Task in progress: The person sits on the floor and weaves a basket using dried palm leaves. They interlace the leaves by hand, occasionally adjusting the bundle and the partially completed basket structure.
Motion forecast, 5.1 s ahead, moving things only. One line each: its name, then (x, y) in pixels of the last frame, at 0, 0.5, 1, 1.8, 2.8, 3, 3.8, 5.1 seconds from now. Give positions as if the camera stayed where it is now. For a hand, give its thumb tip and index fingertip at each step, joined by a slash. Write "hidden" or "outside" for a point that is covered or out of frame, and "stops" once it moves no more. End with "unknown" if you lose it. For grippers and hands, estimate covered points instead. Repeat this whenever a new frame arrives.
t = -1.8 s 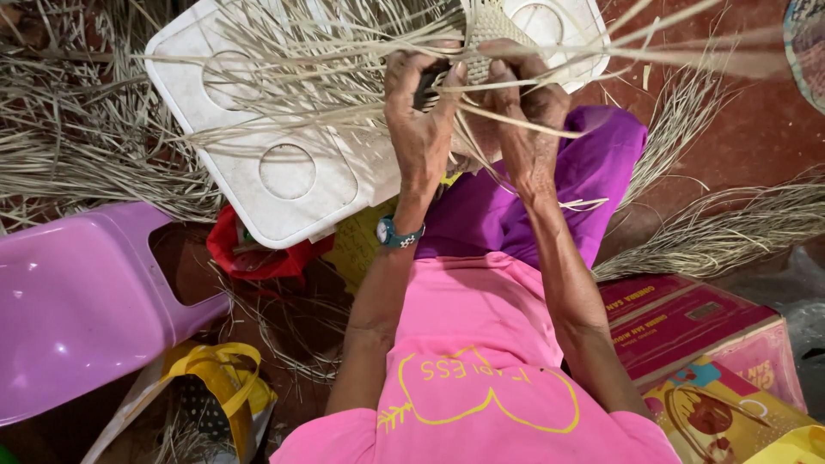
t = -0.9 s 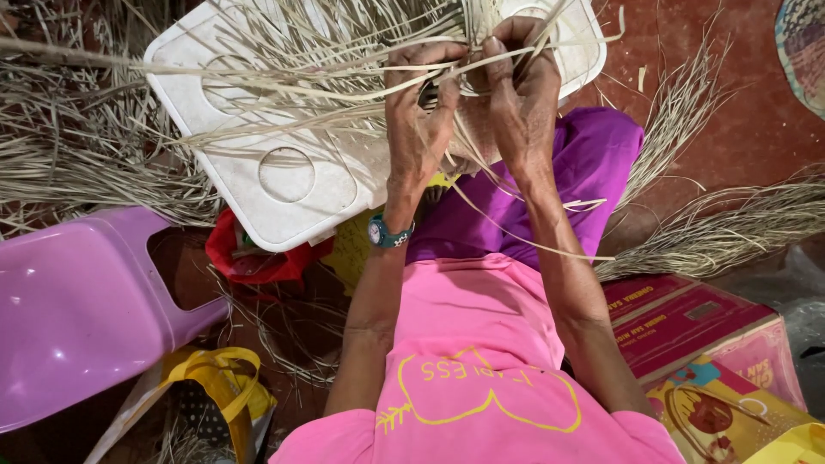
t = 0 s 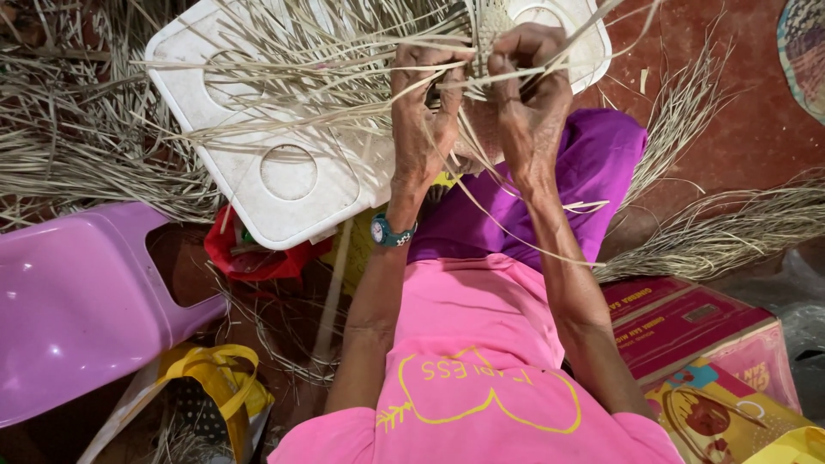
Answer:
left hand: (458, 70)/(465, 53) (458, 73)/(465, 55) (452, 72)/(452, 46) (455, 73)/(448, 48) (464, 74)/(456, 54) (468, 76)/(453, 59) (447, 76)/(445, 68) (455, 72)/(470, 47)
right hand: (497, 56)/(510, 43) (475, 63)/(474, 48) (497, 59)/(501, 57) (488, 85)/(486, 74) (500, 96)/(512, 58) (502, 99)/(506, 89) (476, 79)/(474, 54) (514, 46)/(512, 40)

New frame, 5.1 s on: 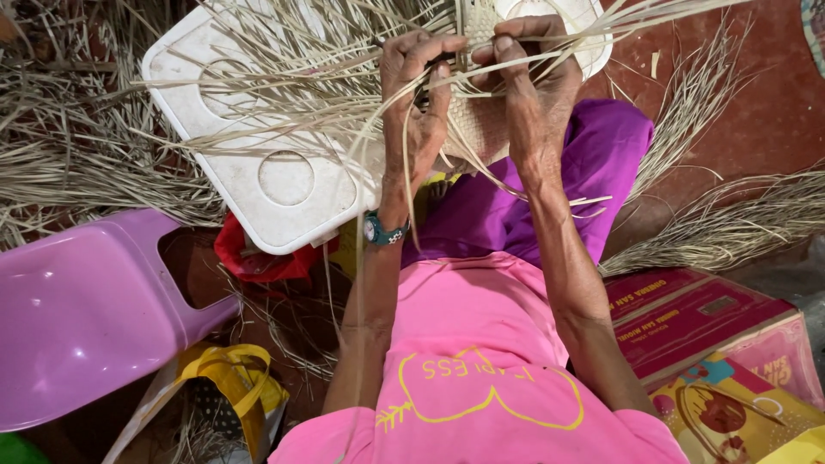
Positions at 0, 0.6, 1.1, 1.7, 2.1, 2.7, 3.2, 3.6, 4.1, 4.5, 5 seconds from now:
partially woven palm-leaf basket: (472, 80) (471, 77) (469, 73) (465, 76) (462, 77) (469, 74) (457, 97) (452, 112) (446, 114) (455, 115) (454, 116)
left hand: (442, 68)/(458, 41) (439, 75)/(445, 65) (452, 66)/(423, 41) (443, 71)/(435, 50) (448, 66)/(431, 46) (441, 71)/(455, 52) (430, 89)/(416, 77) (430, 94)/(419, 76) (422, 108)/(414, 90) (436, 96)/(429, 80) (436, 97)/(441, 85)
right hand: (503, 38)/(501, 32) (488, 85)/(487, 54) (491, 90)/(488, 46) (466, 73)/(454, 40) (461, 65)/(457, 60) (498, 29)/(492, 13) (461, 113)/(459, 74) (442, 192)/(437, 126) (446, 105)/(432, 79) (467, 81)/(460, 79) (484, 63)/(480, 60)

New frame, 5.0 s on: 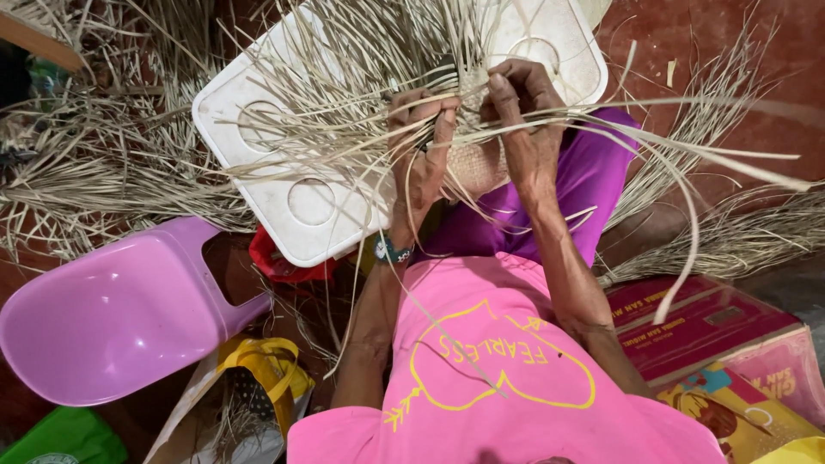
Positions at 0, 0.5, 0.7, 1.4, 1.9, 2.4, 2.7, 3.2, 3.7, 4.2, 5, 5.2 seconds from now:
left hand: (449, 115)/(454, 103) (425, 111)/(430, 108) (403, 110)/(419, 108) (217, 132)/(155, 118) (376, 162)/(413, 91) (426, 182)/(439, 95) (413, 158)/(425, 99) (427, 114)/(430, 103) (435, 112)/(438, 118) (451, 115)/(438, 127) (472, 115)/(468, 92) (468, 113)/(458, 87)
right hand: (497, 82)/(493, 78) (509, 124)/(494, 96) (489, 182)/(480, 158) (711, 194)/(717, 214) (409, 151)/(480, 74) (429, 166)/(478, 118) (432, 164)/(471, 110) (463, 101)/(465, 92) (464, 105)/(461, 92) (456, 121)/(452, 95) (500, 84)/(493, 80) (499, 79)/(494, 82)

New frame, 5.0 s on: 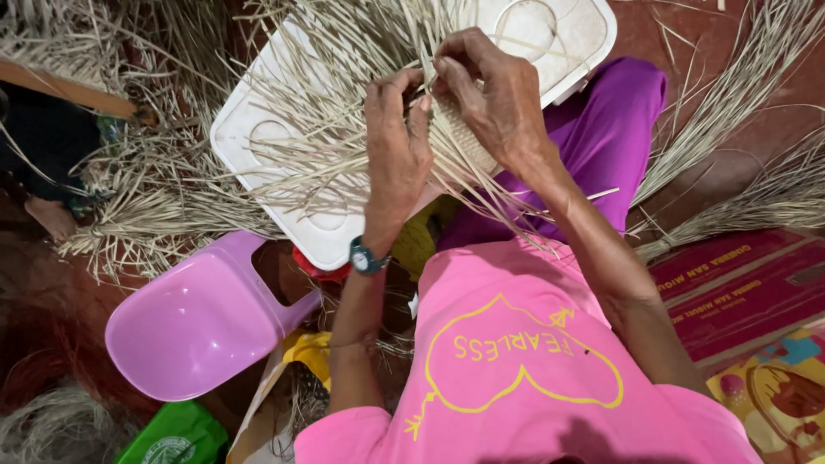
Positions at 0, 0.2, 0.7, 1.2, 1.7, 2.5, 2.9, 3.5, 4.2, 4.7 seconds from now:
left hand: (424, 99)/(421, 75) (416, 99)/(412, 70) (416, 101)/(426, 86) (424, 107)/(426, 87) (428, 103)/(410, 79) (430, 114)/(408, 107) (432, 105)/(380, 90) (428, 96)/(412, 65) (427, 100)/(413, 69) (425, 97)/(410, 96)
right hand: (443, 61)/(437, 57) (442, 56)/(440, 60) (450, 40)/(453, 51) (449, 60)/(444, 58) (453, 132)/(443, 123) (424, 86)/(402, 84) (436, 95)/(421, 95) unknown

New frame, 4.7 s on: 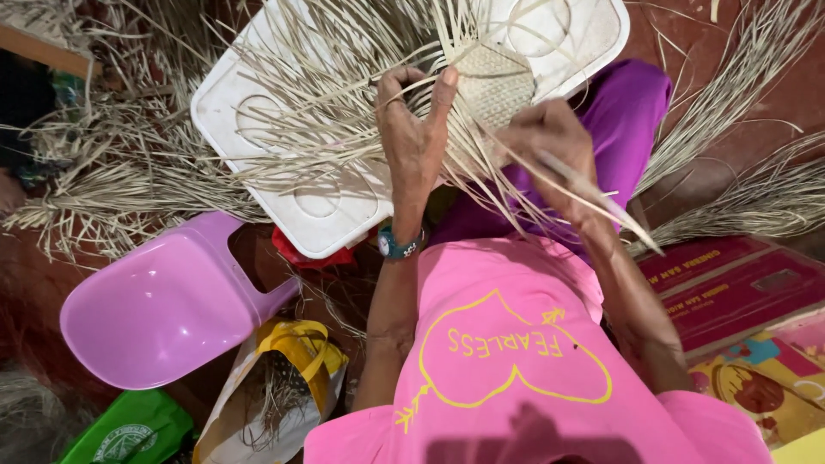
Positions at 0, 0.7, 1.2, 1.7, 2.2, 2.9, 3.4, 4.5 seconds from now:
partially woven palm-leaf basket: (474, 101) (459, 113) (461, 109) (464, 107) (460, 114) (467, 118) (466, 114) (468, 111)
left hand: (446, 78)/(425, 78) (447, 84)/(407, 83) (449, 79)/(359, 52) (432, 84)/(417, 71) (425, 90)/(417, 87) (439, 90)/(417, 81) (445, 89)/(411, 72) (427, 92)/(408, 82)
right hand: (529, 167)/(497, 139) (438, 71)/(428, 62) (447, 73)/(442, 67) outside (420, 53)/(433, 57) (488, 100)/(479, 91) (356, 149)/(349, 161) (456, 70)/(418, 85)

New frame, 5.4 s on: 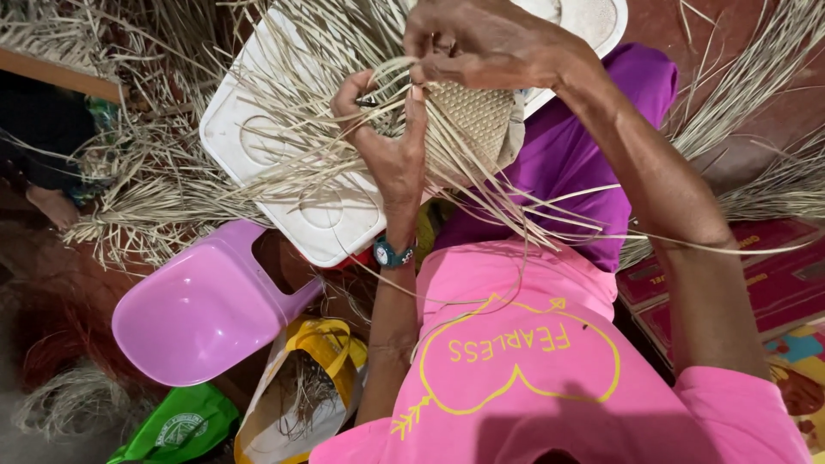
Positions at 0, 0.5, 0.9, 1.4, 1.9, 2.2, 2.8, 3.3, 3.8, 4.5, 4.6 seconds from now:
partially woven palm-leaf basket: (464, 113) (454, 112) (449, 115) (442, 122) (444, 124) (446, 123) (442, 126) (452, 130) (451, 131) (455, 124) (454, 121)
left hand: (409, 95)/(369, 80) (412, 99)/(412, 68) (413, 97)/(419, 69) (408, 103)/(407, 70) (407, 104)/(420, 76) (407, 109)/(409, 75) (414, 106)/(422, 82) (335, 140)/(353, 132) (418, 146)/(372, 125) (401, 101)/(399, 92) (394, 108)/(398, 97)
right hand: (416, 72)/(420, 72) outside (427, 63)/(430, 49) (444, 55)/(448, 71) (446, 66)/(443, 77) (447, 60)/(447, 62) (473, 142)/(450, 118) (459, 157)/(440, 133) (436, 161)/(431, 136) (464, 139)/(445, 135) (461, 142)/(446, 134)

